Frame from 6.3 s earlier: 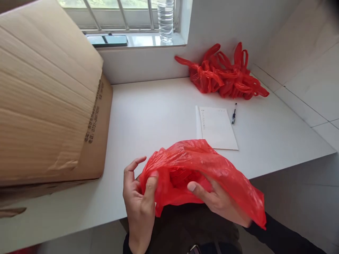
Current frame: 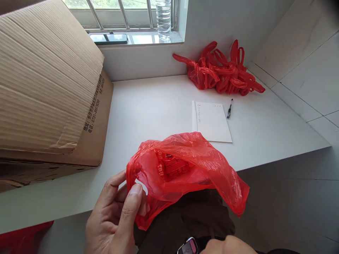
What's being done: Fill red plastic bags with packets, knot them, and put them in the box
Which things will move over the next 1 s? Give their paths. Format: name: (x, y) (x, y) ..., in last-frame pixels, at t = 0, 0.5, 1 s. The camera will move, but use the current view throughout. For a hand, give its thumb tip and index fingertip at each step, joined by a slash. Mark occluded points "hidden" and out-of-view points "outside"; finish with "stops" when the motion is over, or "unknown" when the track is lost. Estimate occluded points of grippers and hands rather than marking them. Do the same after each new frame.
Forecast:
red plastic bag with packets: (183, 169) (177, 173) (175, 169)

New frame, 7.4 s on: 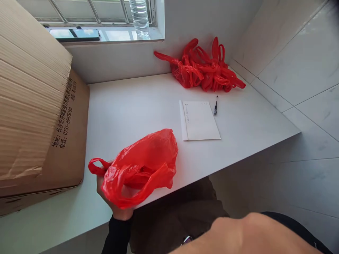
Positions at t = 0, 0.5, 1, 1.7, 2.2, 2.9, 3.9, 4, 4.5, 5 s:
red plastic bag with packets: (143, 166) (143, 168) (143, 170) (144, 181) (146, 228) (142, 209) (157, 191) (157, 193) (156, 182) (157, 177)

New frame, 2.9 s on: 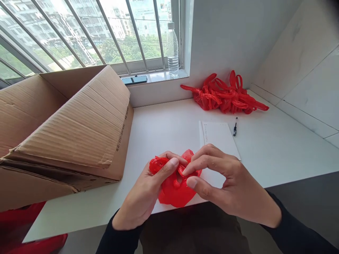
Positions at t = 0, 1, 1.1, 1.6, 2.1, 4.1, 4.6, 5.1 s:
red plastic bag with packets: (177, 183) (182, 185) (182, 186) (180, 182) (180, 181) (138, 118) (141, 113) (141, 113)
left hand: (180, 159)/(185, 169) (168, 177)/(181, 162) (169, 182)/(178, 163) (167, 193)/(169, 172) (173, 192)/(175, 173) (145, 126)/(137, 118) (154, 122)/(147, 115) (159, 149)/(160, 141)
right hand: (189, 180)/(184, 174) (184, 165)/(182, 169) (185, 164)/(185, 167) (194, 163)/(193, 161) (193, 169)/(189, 166) unknown

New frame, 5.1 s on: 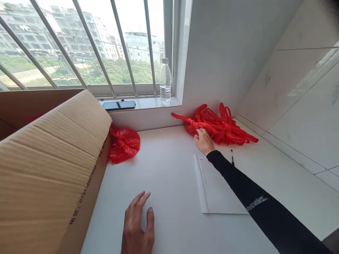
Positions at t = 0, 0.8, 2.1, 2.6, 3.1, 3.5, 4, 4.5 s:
red plastic bag with packets: (196, 126) outside outside outside outside outside outside outside
left hand: (150, 210)/(151, 194) outside outside outside outside outside outside outside
right hand: (195, 134)/(193, 130) outside/(211, 249) outside outside outside outside outside outside

